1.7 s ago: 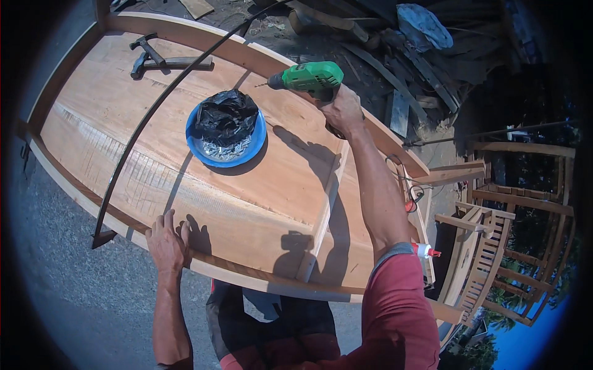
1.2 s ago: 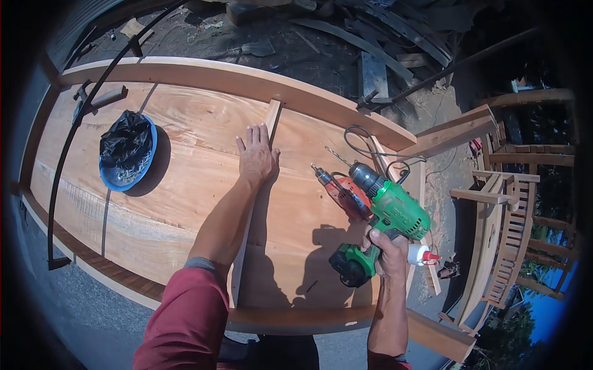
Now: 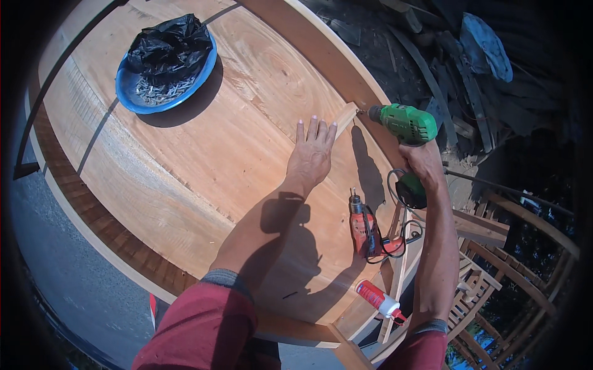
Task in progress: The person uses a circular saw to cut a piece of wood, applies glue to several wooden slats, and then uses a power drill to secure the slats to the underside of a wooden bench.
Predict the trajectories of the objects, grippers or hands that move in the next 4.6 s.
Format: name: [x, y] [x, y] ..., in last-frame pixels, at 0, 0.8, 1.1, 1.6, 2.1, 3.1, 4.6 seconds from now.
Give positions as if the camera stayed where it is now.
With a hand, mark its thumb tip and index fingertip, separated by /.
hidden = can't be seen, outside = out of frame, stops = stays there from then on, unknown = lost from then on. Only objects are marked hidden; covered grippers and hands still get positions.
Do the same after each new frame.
green cordless drill: [408, 128] [413, 119] [409, 120] [389, 142] [387, 142] [378, 144] [412, 148]
right hand: [403, 147]/[405, 147] [409, 143]/[408, 138] [407, 146]/[406, 141] [386, 158]/[390, 149] [384, 161]/[392, 149] [381, 155]/[393, 147] [395, 164]/[402, 155]

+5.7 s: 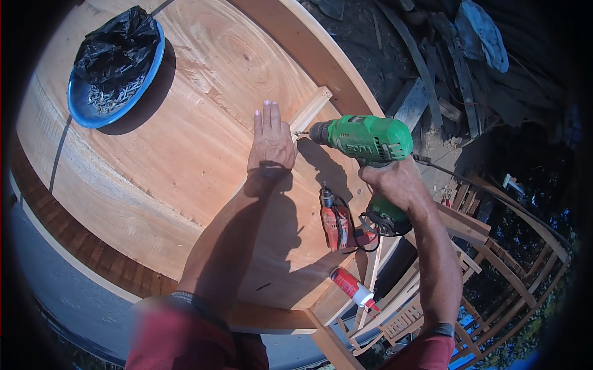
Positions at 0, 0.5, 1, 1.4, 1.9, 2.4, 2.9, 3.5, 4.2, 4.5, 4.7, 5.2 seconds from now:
green cordless drill: [371, 145] [352, 137] [343, 132] [344, 131] [353, 127] [346, 197] [338, 188] [336, 183] [327, 183] [325, 182] [373, 203] [296, 276]
left hand: [288, 136]/[279, 121] [281, 160]/[268, 138] [255, 192]/[244, 165] [251, 187]/[242, 166] [253, 187]/[245, 167] [256, 185]/[243, 167] [257, 183]/[244, 168] [256, 185]/[246, 166] [254, 184]/[247, 169] [256, 183]/[247, 168] [262, 183]/[248, 167] [272, 185]/[252, 162]
right hand: [366, 174]/[366, 161] [354, 165]/[358, 151] [352, 161]/[356, 147] [348, 159]/[356, 149] [366, 159]/[370, 145] [343, 228]/[340, 207] [339, 219]/[338, 202] [337, 216]/[338, 202] [333, 211]/[334, 194] [336, 214]/[336, 195] [366, 240]/[366, 220] [296, 295]/[296, 277]

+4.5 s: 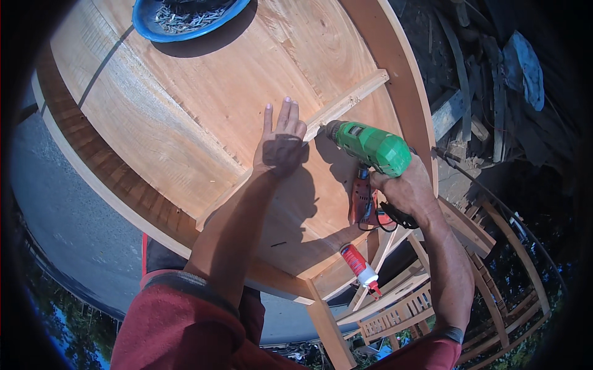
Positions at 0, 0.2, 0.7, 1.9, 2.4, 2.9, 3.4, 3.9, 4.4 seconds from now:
green cordless drill: [374, 150] [416, 176] [329, 230] [314, 214] [306, 210] [309, 220] [278, 264] [285, 257] [277, 247]
left hand: [301, 139]/[296, 124] [307, 140]/[298, 122] [318, 144]/[304, 119] [314, 143]/[307, 121] [313, 140]/[306, 118] [312, 142]/[305, 120] [314, 142]/[307, 121] [314, 140]/[312, 118] [308, 135]/[326, 119]
right hand: [378, 180]/[380, 164] [404, 207]/[406, 190] [324, 250]/[328, 232] [318, 228]/[322, 211] [312, 226]/[320, 208] [321, 240]/[323, 217] [271, 281]/[284, 251] [284, 270]/[291, 245] [281, 260]/[293, 246]

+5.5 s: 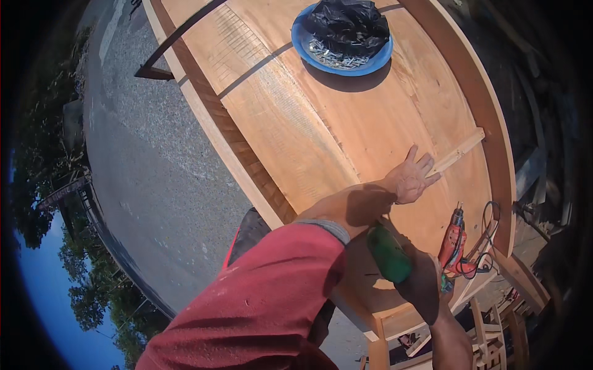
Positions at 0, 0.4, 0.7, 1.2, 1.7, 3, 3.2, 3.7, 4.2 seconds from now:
green cordless drill: [389, 253] [405, 279] [365, 275] [350, 284] [339, 288] [325, 299] [356, 274] [361, 265] [367, 253]
right hand: [386, 265]/[395, 253] [393, 298]/[398, 279] [361, 295]/[365, 274] [350, 296]/[358, 278] [342, 296]/[357, 282] [345, 301]/[353, 290] [353, 289]/[362, 272] [359, 281]/[361, 262] [368, 271]/[366, 251]

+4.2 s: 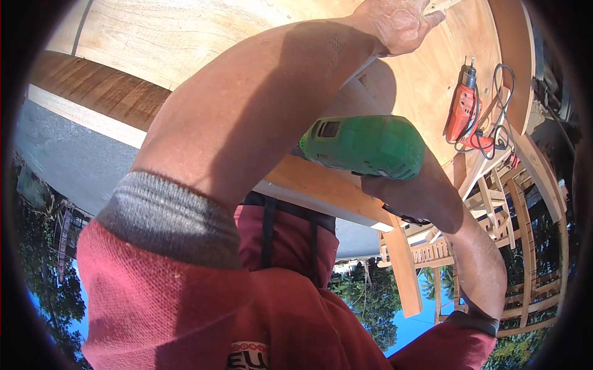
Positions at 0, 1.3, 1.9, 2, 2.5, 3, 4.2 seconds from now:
green cordless drill: [361, 146] [358, 134] [357, 127] [356, 125] [369, 121] [360, 134] [403, 155]
right hand: [370, 178]/[359, 143] [366, 163]/[354, 127] [366, 157]/[355, 125] [370, 161]/[355, 123] [374, 150]/[353, 127] [373, 170]/[358, 136] [397, 170]/[426, 157]

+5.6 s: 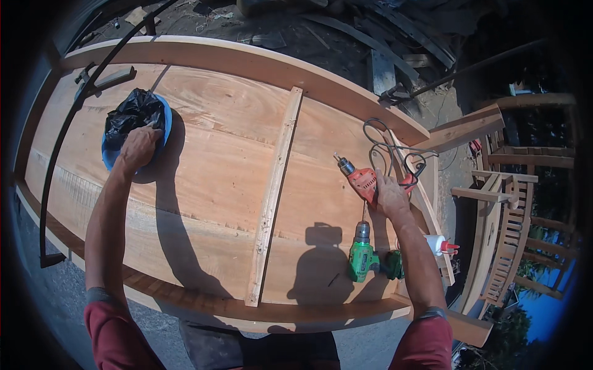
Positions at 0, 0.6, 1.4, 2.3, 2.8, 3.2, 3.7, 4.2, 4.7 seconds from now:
red corded drill: [365, 183] [358, 181] [364, 172] [333, 211] [342, 228] [342, 227] [341, 230] [333, 231] [330, 196]
small metal screw: hidden hidden [213, 139] [306, 154] [310, 152] [305, 153] [304, 157] [303, 161] hidden
left hand: [152, 137]/[156, 138] [144, 143]/[139, 145] [207, 132]/[210, 134] [312, 159]/[312, 161] [301, 144]/[314, 144] [298, 147]/[308, 148] [298, 148]/[308, 151] [298, 150]/[307, 157] [283, 134]/[294, 139]
right hand: [383, 194]/[381, 173] [384, 192]/[379, 172] [380, 193]/[386, 168] [346, 238]/[339, 215] [354, 260]/[358, 241] [356, 256]/[358, 241] [345, 261]/[363, 238] [341, 264]/[349, 242] [345, 234]/[344, 207]

